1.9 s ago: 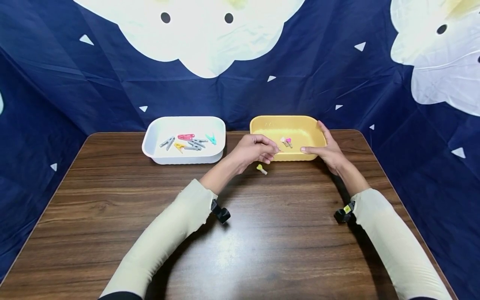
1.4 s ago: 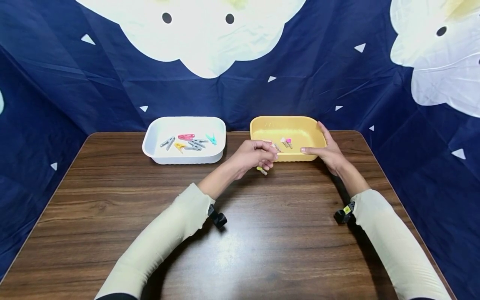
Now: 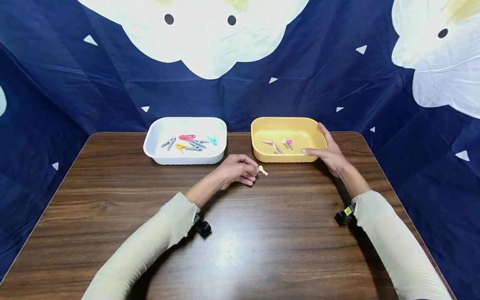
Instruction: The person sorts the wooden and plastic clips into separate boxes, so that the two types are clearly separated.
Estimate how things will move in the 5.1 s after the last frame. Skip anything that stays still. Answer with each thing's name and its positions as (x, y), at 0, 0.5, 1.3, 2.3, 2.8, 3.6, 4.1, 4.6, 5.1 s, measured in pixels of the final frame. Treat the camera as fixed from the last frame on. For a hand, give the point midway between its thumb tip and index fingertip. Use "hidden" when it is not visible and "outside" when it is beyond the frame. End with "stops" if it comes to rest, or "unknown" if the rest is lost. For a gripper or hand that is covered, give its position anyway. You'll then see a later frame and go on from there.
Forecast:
left hand: (252, 169) (253, 167) (255, 172) (255, 169) (255, 168) (254, 168) (255, 169) (258, 166) (261, 165)

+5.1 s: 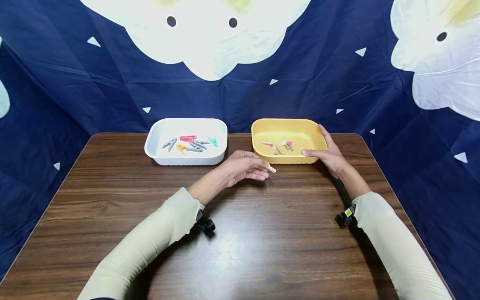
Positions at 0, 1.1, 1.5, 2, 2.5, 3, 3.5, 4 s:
small wooden clip with yellow decoration: (271, 168) (275, 154) (275, 147) (275, 140) (276, 134) (279, 132) (282, 129) (282, 128)
left hand: (261, 165) (264, 152) (262, 144) (263, 137) (265, 132) (268, 131) (274, 129) (275, 128)

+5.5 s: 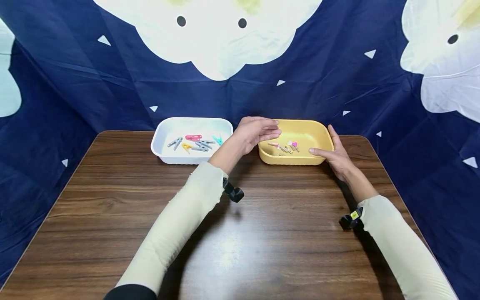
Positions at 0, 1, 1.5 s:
left hand: (272, 124) (246, 124) (230, 124)
right hand: (315, 137) (329, 133) (330, 130)

